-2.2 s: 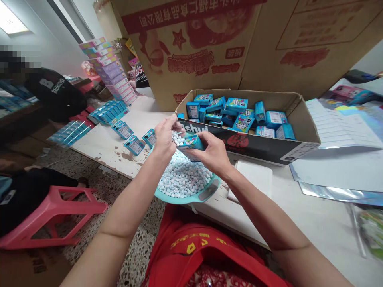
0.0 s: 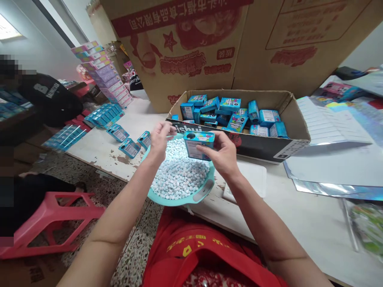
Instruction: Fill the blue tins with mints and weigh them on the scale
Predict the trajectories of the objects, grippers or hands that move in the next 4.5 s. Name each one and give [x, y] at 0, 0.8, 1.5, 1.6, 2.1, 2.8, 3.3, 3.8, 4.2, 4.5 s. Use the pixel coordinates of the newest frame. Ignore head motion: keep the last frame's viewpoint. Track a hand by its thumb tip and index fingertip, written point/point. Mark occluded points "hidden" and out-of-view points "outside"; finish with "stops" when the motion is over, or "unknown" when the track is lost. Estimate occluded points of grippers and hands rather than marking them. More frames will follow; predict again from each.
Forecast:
blue mint tin: [199, 144] [206, 149] [187, 149] [196, 148] [256, 169] stops
left hand: [175, 126]/[175, 129] [169, 135]/[168, 142] [169, 113]/[169, 127] [169, 119]/[168, 131] [175, 158]/[173, 152] [173, 175]/[169, 161] [173, 175]/[166, 165] [177, 177]/[170, 167] [177, 181]/[170, 169] [171, 176]/[169, 170]
right hand: [194, 146]/[202, 136] [203, 154]/[211, 142] [184, 154]/[190, 144] [197, 152]/[204, 141] [255, 170]/[266, 164] [278, 219]/[295, 209] [271, 224]/[285, 211] [268, 226]/[286, 213] [269, 224]/[280, 215] [270, 224]/[281, 216]

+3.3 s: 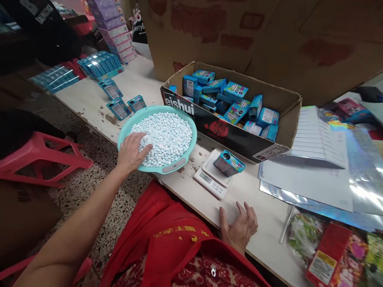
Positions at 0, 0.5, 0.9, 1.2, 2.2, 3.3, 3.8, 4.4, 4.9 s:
blue mint tin: [229, 163] [229, 163] [229, 163] [229, 163] [229, 163] [174, 117] [190, 121] [231, 162] [230, 161]
left hand: [149, 144]/[146, 134] [153, 147]/[150, 138] [151, 150]/[148, 139] [147, 145]/[147, 139] [147, 144]/[145, 142] [149, 108]/[160, 109] [161, 113]/[162, 111] [162, 120]/[166, 117] [160, 114]/[163, 113]
right hand: [222, 208]/[238, 201] [219, 209]/[237, 204] [221, 208]/[233, 203] [222, 208]/[233, 205] [221, 207]/[241, 196] [168, 118]/[173, 112] [185, 122]/[195, 116] [225, 162]/[238, 161] [255, 179]/[260, 180]

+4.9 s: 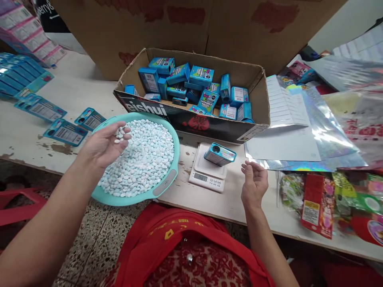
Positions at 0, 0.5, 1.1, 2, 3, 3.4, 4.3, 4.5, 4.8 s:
blue mint tin: [219, 155] [219, 155] [220, 155] [175, 138] [220, 158] [220, 158] [210, 152] [193, 151] [189, 147]
left hand: [126, 131]/[130, 128] [156, 131]/[156, 131] [155, 147]/[154, 141] [143, 132]/[153, 129] [135, 139]/[136, 136] [136, 139]/[137, 138] [168, 133]/[177, 134] [165, 135]/[175, 133] [160, 136]/[169, 134]
right hand: [248, 166]/[251, 164] [240, 171]/[244, 168] [219, 160]/[228, 152] [172, 142]/[173, 132] [229, 166]/[238, 154] [244, 167]/[244, 165] [210, 157]/[214, 147] [196, 155]/[196, 144] [191, 152]/[194, 142]

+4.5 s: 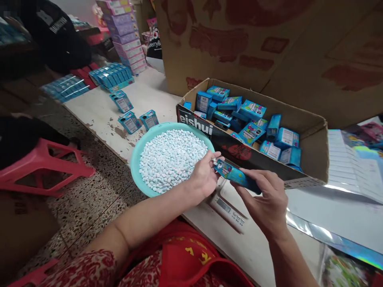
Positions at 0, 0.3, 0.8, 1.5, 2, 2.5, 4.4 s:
blue mint tin: [235, 175] [232, 170] [228, 165] [223, 153] [101, 122] [115, 109] [117, 111]
left hand: [209, 150]/[221, 152] [205, 149]/[214, 151] [206, 147]/[210, 146] [218, 162]/[226, 136] [102, 122]/[91, 117] [119, 109]/[110, 104] [182, 133]/[179, 134]
right hand: [238, 180]/[242, 170] [233, 175]/[240, 167] [231, 173]/[238, 165] [217, 163]/[224, 154] unknown

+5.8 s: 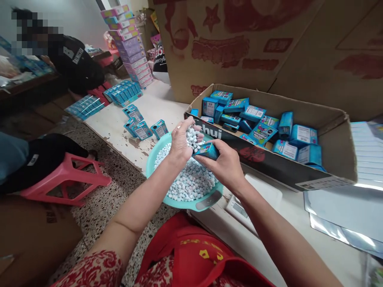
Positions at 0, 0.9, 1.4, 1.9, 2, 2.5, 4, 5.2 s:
blue mint tin: [206, 151] [204, 149] [205, 148] [207, 149] [207, 150] [245, 150] [196, 149] [201, 150]
left hand: [194, 115]/[192, 123] [194, 115]/[191, 125] [194, 114]/[195, 123] [201, 116]/[203, 123] [199, 114]/[202, 121] [206, 159]/[201, 158] [183, 115]/[180, 124] [199, 114]/[191, 122]
right hand: [197, 155]/[202, 148] [195, 154]/[200, 145] [197, 153]/[203, 146] [198, 152]/[205, 145] [199, 154]/[206, 145] [234, 152]/[249, 142] [190, 152]/[195, 145] [196, 153]/[202, 145]

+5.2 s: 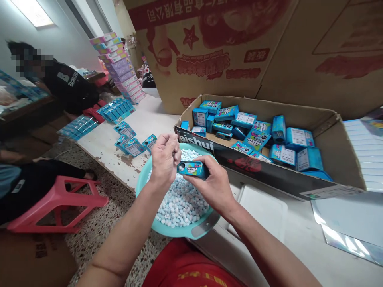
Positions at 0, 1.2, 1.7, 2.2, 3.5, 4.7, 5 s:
blue mint tin: [191, 169] [282, 210] stops
blue mint tin: [278, 128] [278, 128] [281, 129] [367, 112] [197, 175] [203, 177] [216, 176]
left hand: [183, 133]/[177, 141] [186, 175]/[191, 170] [186, 167]/[186, 164] [171, 151]/[175, 155] [180, 139]/[180, 147] [170, 138]/[177, 144] [197, 175]/[193, 169]
right hand: [186, 174]/[191, 164] [328, 167]/[347, 154] [275, 127]/[273, 129] [352, 121]/[375, 96] [189, 179]/[192, 166] [200, 184]/[203, 167] [211, 180]/[216, 164]

